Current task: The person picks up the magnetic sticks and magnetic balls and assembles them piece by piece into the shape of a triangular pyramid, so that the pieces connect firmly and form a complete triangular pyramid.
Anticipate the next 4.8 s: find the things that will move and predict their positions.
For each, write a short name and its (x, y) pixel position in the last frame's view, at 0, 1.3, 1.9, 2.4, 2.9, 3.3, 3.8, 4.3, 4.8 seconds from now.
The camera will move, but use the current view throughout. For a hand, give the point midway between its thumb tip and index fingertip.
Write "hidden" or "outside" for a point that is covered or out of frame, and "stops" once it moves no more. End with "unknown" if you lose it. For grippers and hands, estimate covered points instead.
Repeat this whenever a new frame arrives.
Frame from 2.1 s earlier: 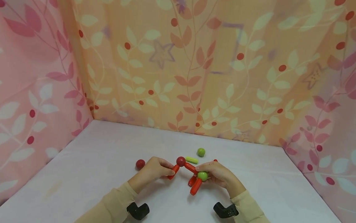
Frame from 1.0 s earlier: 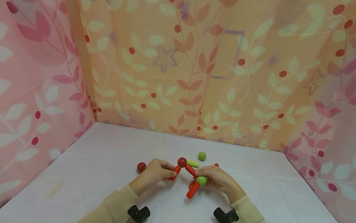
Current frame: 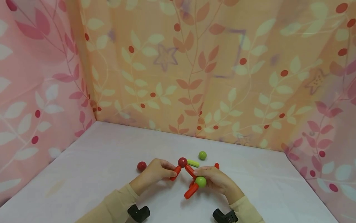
green magnetic ball: (201, 181) (198, 184) (196, 188) (191, 187) (193, 188) (193, 188) (193, 188) (193, 188) (191, 193)
red magnetic stick: (190, 171) (190, 171) (189, 174) (185, 174) (187, 175) (187, 176) (187, 176) (188, 177) (188, 180)
red magnetic stick: (191, 191) (189, 194) (185, 197) (181, 195) (182, 196) (182, 196) (182, 196) (182, 196) (179, 197)
red magnetic stick: (192, 184) (192, 184) (192, 184) (192, 184) (192, 184) (197, 182) (208, 178) hidden hidden
right hand: (192, 173) (190, 175) (188, 176) (183, 171) (188, 175) (198, 183) (209, 176) (187, 172) (186, 178)

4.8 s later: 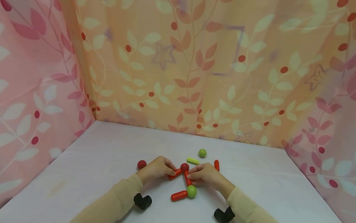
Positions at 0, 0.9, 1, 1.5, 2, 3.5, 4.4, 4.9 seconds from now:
red magnetic ball: (185, 167) (184, 167) (184, 168) (186, 168) (187, 169) (190, 177) (193, 181) (195, 182)
red magnetic ball: (142, 164) (142, 164) (142, 164) (142, 164) (142, 164) (153, 166) (162, 170) (168, 175)
green magnetic ball: (191, 191) (191, 192) (190, 192) (190, 192) (187, 194) (182, 201) stops
red magnetic stick: (188, 178) (187, 179) (187, 179) (188, 179) (187, 180) (187, 188) (187, 190) (188, 191)
red magnetic stick: (179, 196) (178, 196) (178, 196) (178, 195) (174, 194) (170, 197) stops
left hand: (175, 175) (175, 175) (175, 175) (161, 160) (140, 157) (151, 167) (161, 171) (166, 176)
right hand: (187, 176) (185, 166) (184, 167) (185, 167) (187, 170) (192, 176) (180, 180) (182, 179)

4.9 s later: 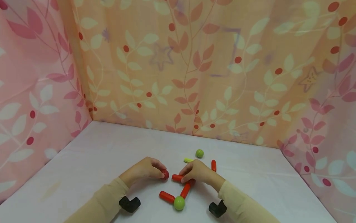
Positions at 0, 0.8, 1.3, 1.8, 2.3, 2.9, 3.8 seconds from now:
red magnetic ball: (165, 175) (170, 175) (172, 175) (173, 172) (178, 165) stops
green magnetic ball: (179, 203) (181, 204) (181, 205) (179, 204) (176, 197) (172, 195) (173, 194)
red magnetic stick: (178, 178) (180, 178) (180, 179) (182, 178) (186, 173) stops
red magnetic stick: (167, 198) (169, 198) (169, 198) (168, 196) (168, 187) (167, 184) (169, 181)
left hand: (163, 176) (169, 176) (170, 175) (171, 173) (162, 173) (163, 180) (167, 178)
right hand: (179, 179) (181, 178) (182, 179) (182, 178) (186, 174) stops

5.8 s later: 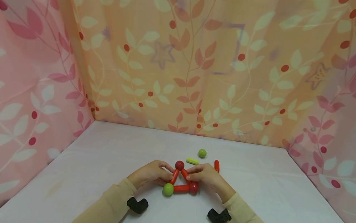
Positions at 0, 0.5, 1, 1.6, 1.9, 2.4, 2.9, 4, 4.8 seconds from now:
lime green magnetic stick: (192, 161) (192, 161) (192, 161) (192, 161) (192, 161) (192, 161) (192, 161) (193, 162) (183, 153)
left hand: (173, 177) (170, 177) (170, 177) (169, 177) (170, 176) (170, 164) (182, 155) (189, 162) (178, 154)
right hand: (186, 176) (185, 176) (185, 177) (190, 168) (198, 161) (202, 160) (207, 163) (209, 178) (208, 178)

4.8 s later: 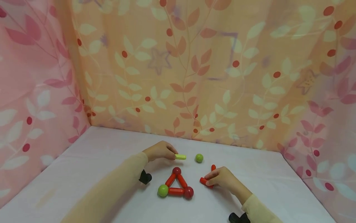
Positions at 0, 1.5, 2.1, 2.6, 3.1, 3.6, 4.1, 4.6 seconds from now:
lime green magnetic stick: (180, 157) (166, 169) (166, 170) (164, 170) (165, 172) (168, 175) stops
left hand: (176, 158) (163, 170) (163, 172) (163, 172) (164, 175) (166, 178) stops

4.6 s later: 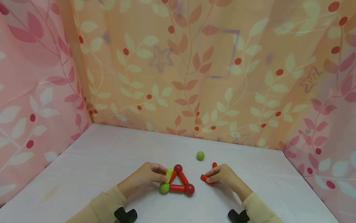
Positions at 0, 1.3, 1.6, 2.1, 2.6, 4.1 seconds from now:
red magnetic stick: (207, 179) (197, 177) (196, 176) (194, 176) (191, 176) (187, 179)
right hand: (206, 179) (195, 176) (194, 176) (192, 175) (189, 175) (186, 178)

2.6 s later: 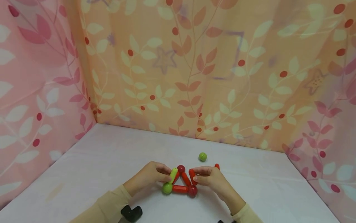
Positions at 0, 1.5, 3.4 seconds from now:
left hand: (171, 179) (173, 179) (166, 187)
right hand: (192, 175) (188, 178) (217, 169)

